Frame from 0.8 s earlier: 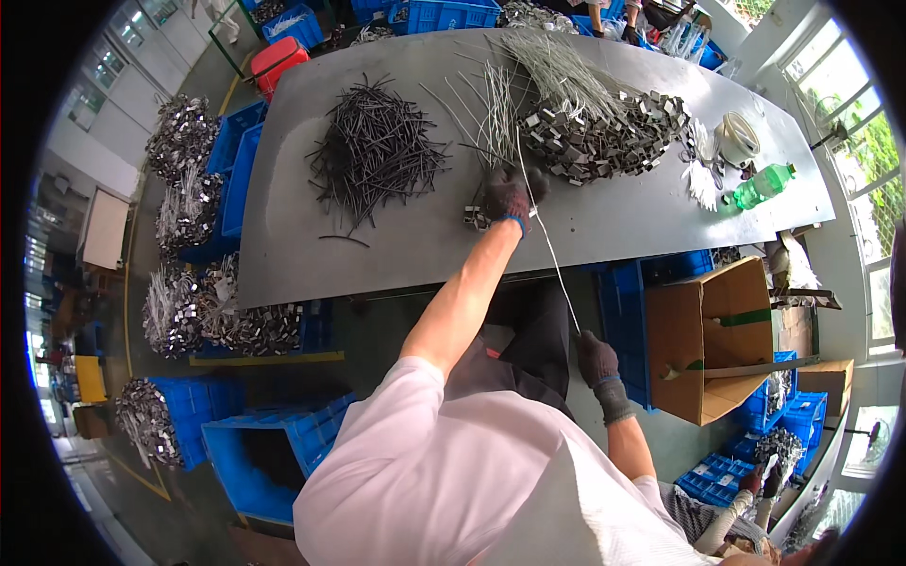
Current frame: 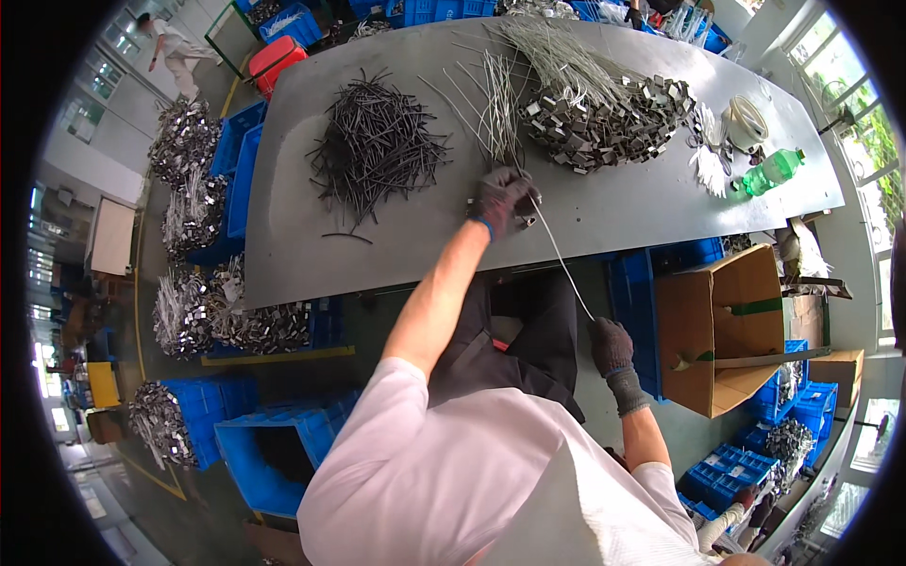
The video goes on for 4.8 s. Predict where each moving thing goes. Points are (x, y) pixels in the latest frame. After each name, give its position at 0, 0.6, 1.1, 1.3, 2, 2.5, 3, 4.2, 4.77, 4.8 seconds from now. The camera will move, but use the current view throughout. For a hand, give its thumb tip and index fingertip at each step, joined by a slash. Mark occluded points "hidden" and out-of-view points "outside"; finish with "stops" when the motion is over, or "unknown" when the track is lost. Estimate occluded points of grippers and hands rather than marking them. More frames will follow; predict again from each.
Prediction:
white wire with metal end piece: (558, 252) (537, 178) hidden hidden hidden hidden hidden hidden hidden hidden
short black sleeve tube: (347, 236) (347, 236) (347, 236) (347, 236) (362, 228) (401, 210) hidden hidden hidden hidden
white wire with metal end piece: hidden hidden hidden hidden hidden (599, 152) (629, 195) (572, 224) (525, 171) (530, 172)
left hand: (531, 181)/(533, 182) (557, 235)/(558, 241) (485, 184)/(488, 195) (394, 217)/(387, 223) (386, 235)/(384, 239) (409, 228)/(414, 233) (420, 202)/(425, 206) (563, 180)/(563, 188) (541, 206)/(543, 213) (537, 200)/(540, 208)
right hand: (592, 327)/(597, 328) (563, 225)/(555, 225) (590, 147)/(603, 138) (592, 152)/(600, 150) (588, 170)/(595, 171) (594, 156)/(609, 166) (608, 250)/(604, 248) (580, 312)/(576, 304) (554, 212)/(548, 214) (558, 213)/(551, 216)

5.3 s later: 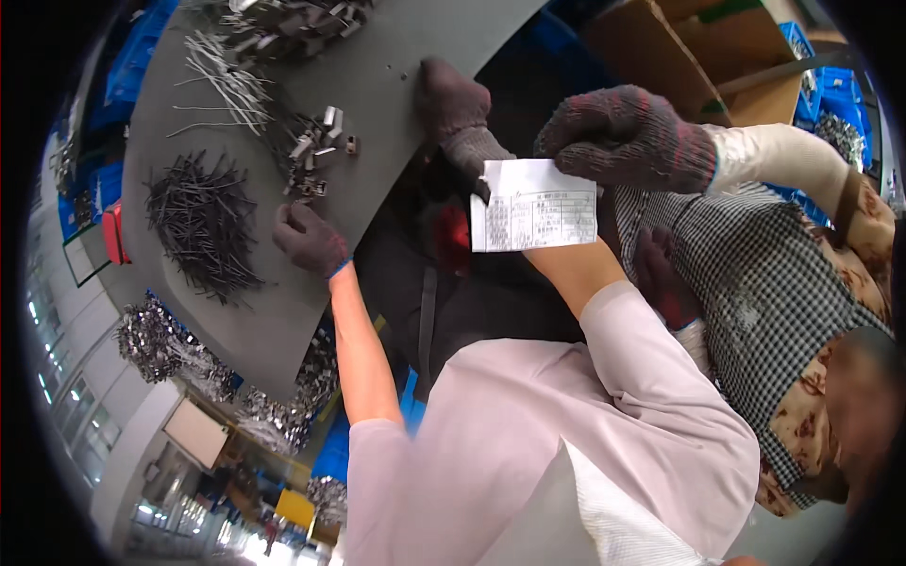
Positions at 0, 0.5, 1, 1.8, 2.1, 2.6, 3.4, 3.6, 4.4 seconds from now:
left hand: (298, 201)/(287, 206) (309, 207)/(287, 210) (307, 203)/(289, 215) (303, 213)/(288, 224) (304, 214)/(290, 225) (307, 211)/(291, 217) (310, 209)/(294, 214) (309, 202)/(297, 210) (321, 193)/(303, 192)
right hand: (422, 82)/(427, 74) (426, 79)/(428, 72) (434, 86)/(437, 78) (468, 92)/(474, 82) (470, 94)/(476, 84) (418, 102)/(425, 94) (412, 94)/(416, 88) (409, 94)/(410, 90) (417, 84)/(419, 69)

